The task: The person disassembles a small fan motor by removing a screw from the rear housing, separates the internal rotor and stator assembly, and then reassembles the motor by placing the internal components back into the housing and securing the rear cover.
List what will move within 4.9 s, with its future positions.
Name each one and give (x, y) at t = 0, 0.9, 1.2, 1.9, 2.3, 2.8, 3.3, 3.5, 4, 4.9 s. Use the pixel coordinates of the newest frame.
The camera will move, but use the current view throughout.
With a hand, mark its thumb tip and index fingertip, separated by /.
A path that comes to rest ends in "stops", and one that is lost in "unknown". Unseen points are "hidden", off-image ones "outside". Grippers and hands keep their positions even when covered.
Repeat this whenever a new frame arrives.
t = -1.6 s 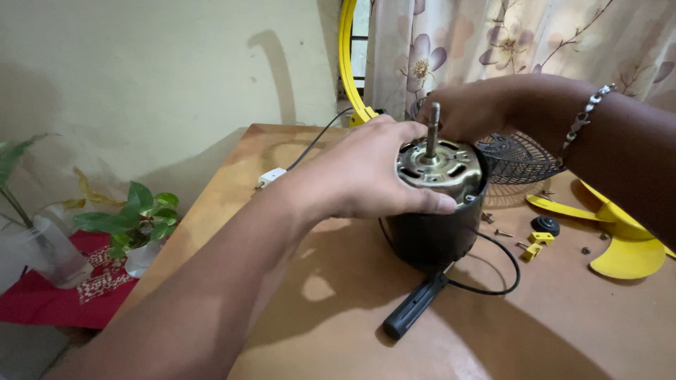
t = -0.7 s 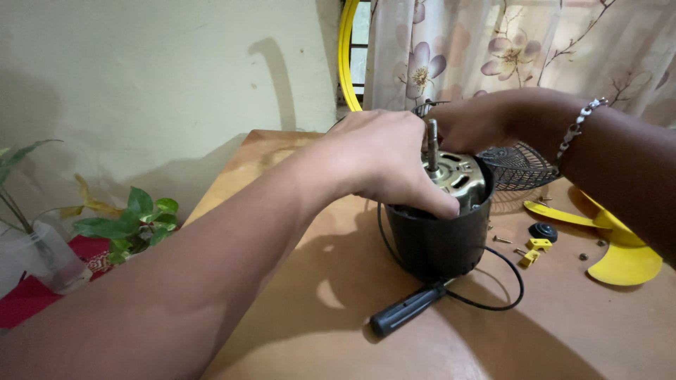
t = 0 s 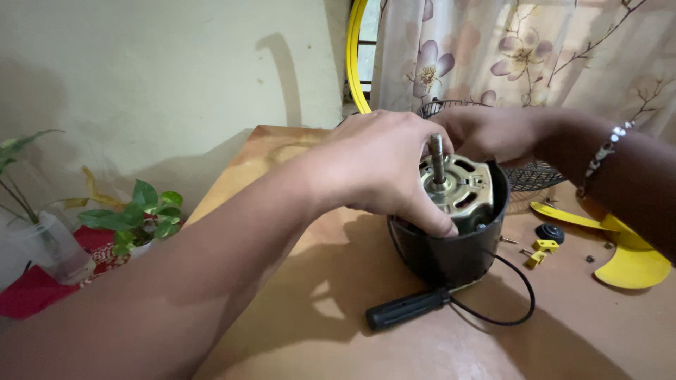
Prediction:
metal fan motor with shaft: (452, 192) (459, 201) (436, 195) (350, 169) hidden hidden hidden hidden hidden hidden
black plastic motor housing: (448, 243) (453, 254) (447, 238) (406, 169) (376, 144) (395, 156) (407, 166) (416, 169) (419, 165) (396, 169)
left hand: (443, 236)/(439, 155) (447, 253)/(442, 158) (430, 243)/(416, 174) (355, 185)/(355, 158) (333, 173)/(352, 174) (320, 175)/(364, 178) (325, 194)/(372, 190) (316, 181)/(378, 188) (312, 191)/(372, 198) (325, 192)/(378, 191)
right hand: (456, 180)/(432, 175) (438, 157)/(425, 169) (508, 146)/(482, 164) (433, 198)/(442, 148) (381, 155)/(431, 110) (393, 198)/(476, 134) (403, 219)/(491, 150) (406, 222)/(494, 152) (403, 223)/(493, 146) (380, 232)/(466, 155)

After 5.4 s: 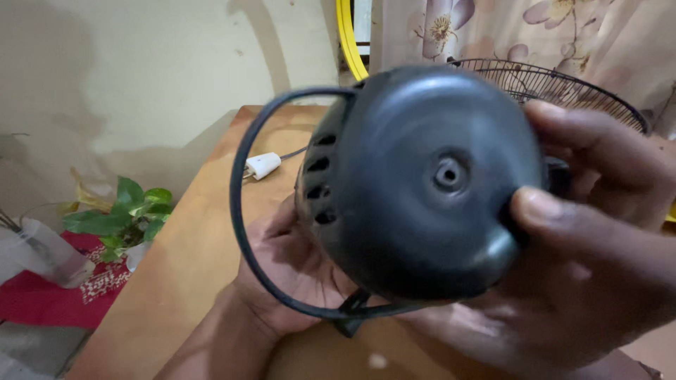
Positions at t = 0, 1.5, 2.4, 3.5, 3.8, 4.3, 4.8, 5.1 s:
metal fan motor with shaft: hidden hidden (336, 214) (343, 190) (345, 184) (378, 133) (387, 111) (403, 107)
black plastic motor housing: (417, 185) (423, 154) (442, 126) (419, 134) (433, 131) (477, 113) (494, 106) (499, 108)
left hand: (302, 191)/(354, 186) (304, 190)/(389, 189) (303, 170)/(373, 169) (331, 186)/(389, 176) (321, 174)/(352, 155) (376, 137)/(327, 55) (353, 89)/(334, 30) (373, 63)/(355, 33)
right hand: (380, 276)/(522, 173) (392, 284)/(545, 138) (483, 179)/(583, 111) (403, 226)/(543, 105) (503, 137)/(532, 118) (551, 112)/(466, 109) (554, 105)/(460, 105) (550, 102)/(471, 103)

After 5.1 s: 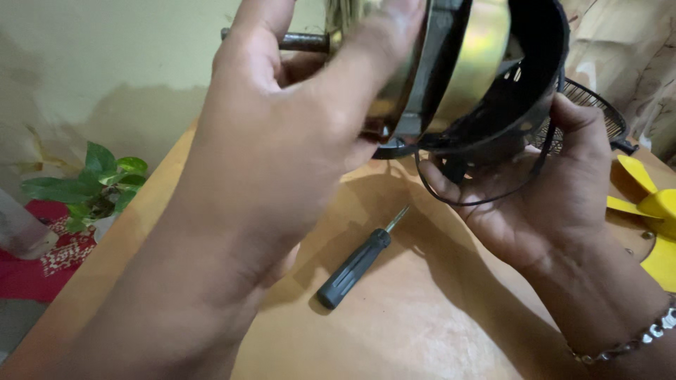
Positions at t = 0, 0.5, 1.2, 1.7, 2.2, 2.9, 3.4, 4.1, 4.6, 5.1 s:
metal fan motor with shaft: (428, 61) (388, 64) (294, 106) (280, 131) (275, 111) (277, 128) (278, 127) (275, 131) (265, 133) (260, 133)
black plastic motor housing: (507, 87) (487, 93) (410, 147) (400, 146) (394, 120) (386, 133) (387, 134) (388, 137) (396, 135) (396, 136)
left hand: outside (308, 19)/(361, 31) (213, 102)/(310, 95) (203, 133)/(288, 116) (208, 113)/(293, 105) (213, 127)/(292, 123) (219, 124)/(296, 125) (203, 130)/(294, 129) (188, 139)/(283, 131) (183, 143)/(277, 129)
right hand: (556, 85)/(478, 82) (560, 85)/(469, 72) (499, 126)/(502, 105) (464, 132)/(468, 91) (462, 104)/(451, 96) (450, 125)/(437, 120) (454, 126)/(438, 124) (454, 129)/(441, 124) (476, 123)/(487, 95) (469, 131)/(479, 104)

